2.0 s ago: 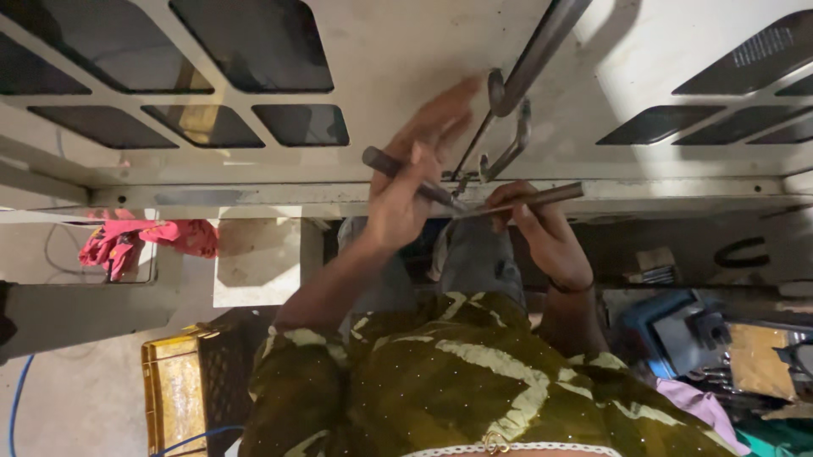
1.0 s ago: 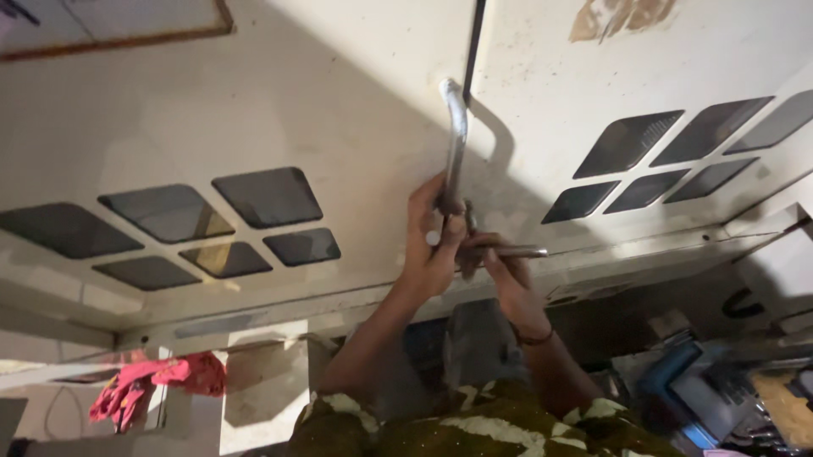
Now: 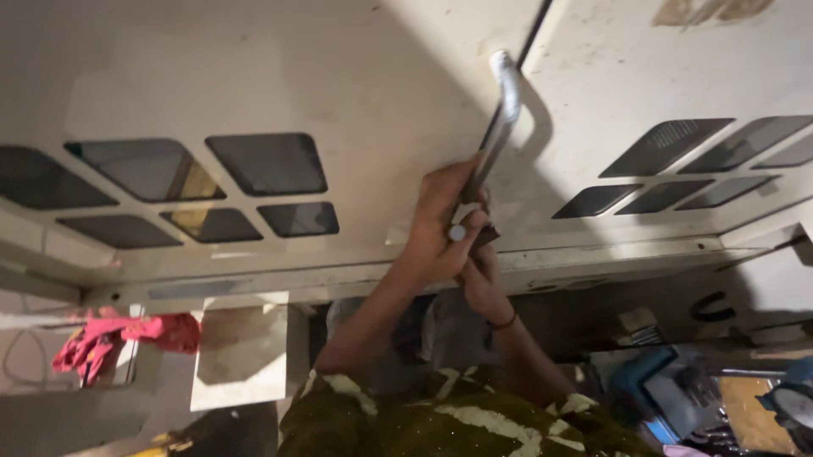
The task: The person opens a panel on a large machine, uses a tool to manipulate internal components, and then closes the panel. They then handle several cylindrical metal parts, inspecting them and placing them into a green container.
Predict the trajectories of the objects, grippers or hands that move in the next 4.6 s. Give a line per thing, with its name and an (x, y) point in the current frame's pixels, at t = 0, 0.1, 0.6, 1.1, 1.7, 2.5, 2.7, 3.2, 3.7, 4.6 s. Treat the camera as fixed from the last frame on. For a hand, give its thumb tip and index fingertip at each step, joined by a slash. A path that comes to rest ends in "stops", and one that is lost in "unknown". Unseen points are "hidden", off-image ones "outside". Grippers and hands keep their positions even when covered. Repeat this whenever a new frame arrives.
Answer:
cylindrical metal rod: (457, 234) (456, 232) (454, 232) (455, 235) (454, 237) (456, 234) (458, 233) (458, 234) (458, 232) (373, 233)
shiny cylindrical metal rod: (486, 236) (486, 236) (483, 240) (483, 246) (485, 247) (490, 242) (489, 240) (489, 243) (490, 239) (505, 260)
left hand: (484, 210)/(475, 158) (481, 210)/(472, 157) (476, 212)/(470, 156) (483, 213)/(477, 160) (481, 214)/(471, 161) (478, 210)/(472, 155) (479, 211)/(472, 156) (482, 216)/(474, 160) (476, 214)/(471, 160) (394, 221)/(419, 219)
right hand: (464, 250)/(453, 236) (464, 252)/(453, 247) (456, 253)/(447, 250) (460, 259)/(452, 250) (460, 261)/(453, 251) (464, 255)/(457, 261) (462, 254)/(455, 258) (465, 256)/(454, 251) (468, 250)/(456, 246) (532, 252)/(506, 259)

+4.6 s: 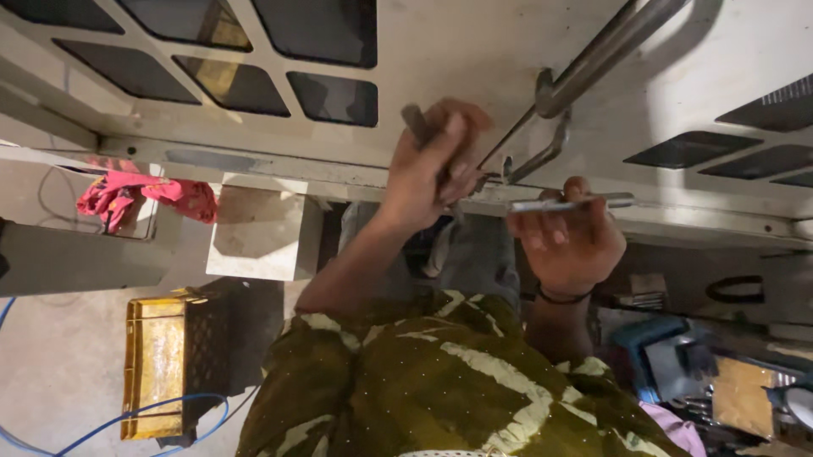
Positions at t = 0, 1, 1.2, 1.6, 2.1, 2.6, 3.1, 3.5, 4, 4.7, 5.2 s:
cylindrical metal rod: (426, 137) (430, 228) (430, 230) (434, 225) (432, 230) (435, 227) (433, 228) (442, 228) stops
shiny cylindrical metal rod: (570, 203) (551, 232) (552, 233) (545, 231) (543, 235) (545, 233) (543, 234) (546, 235) (546, 234) (546, 233) (540, 237)
left hand: (455, 127)/(486, 131) (496, 236)/(505, 214) (496, 239)/(504, 213) (493, 240)/(503, 209) (489, 241)/(500, 214) (492, 242)/(502, 215) stops
right hand: (605, 201)/(573, 202) (609, 229)/(555, 240) (606, 230)/(554, 241) (592, 227)/(545, 236) (585, 225)/(540, 238) (588, 221)/(543, 234) (580, 222)/(540, 234) (589, 225)/(543, 236) (586, 224)/(543, 236) (587, 223)/(544, 235) (581, 225)/(535, 237)

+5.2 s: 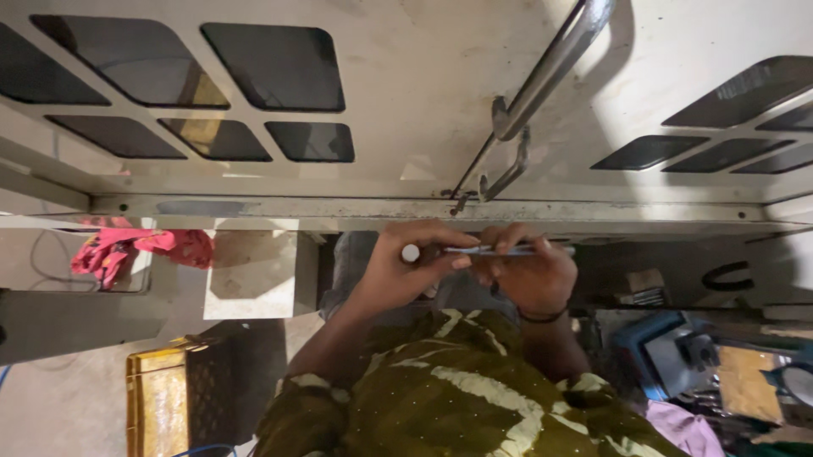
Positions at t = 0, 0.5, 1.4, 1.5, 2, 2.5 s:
cylindrical metal rod: (410, 254) (420, 250) (411, 250) (411, 251) (418, 248) (425, 246)
left hand: (465, 259)/(470, 240) (469, 255)/(474, 247) (459, 245)/(469, 246) (458, 246)/(469, 246) (460, 245)/(472, 247) (460, 236)/(476, 242)

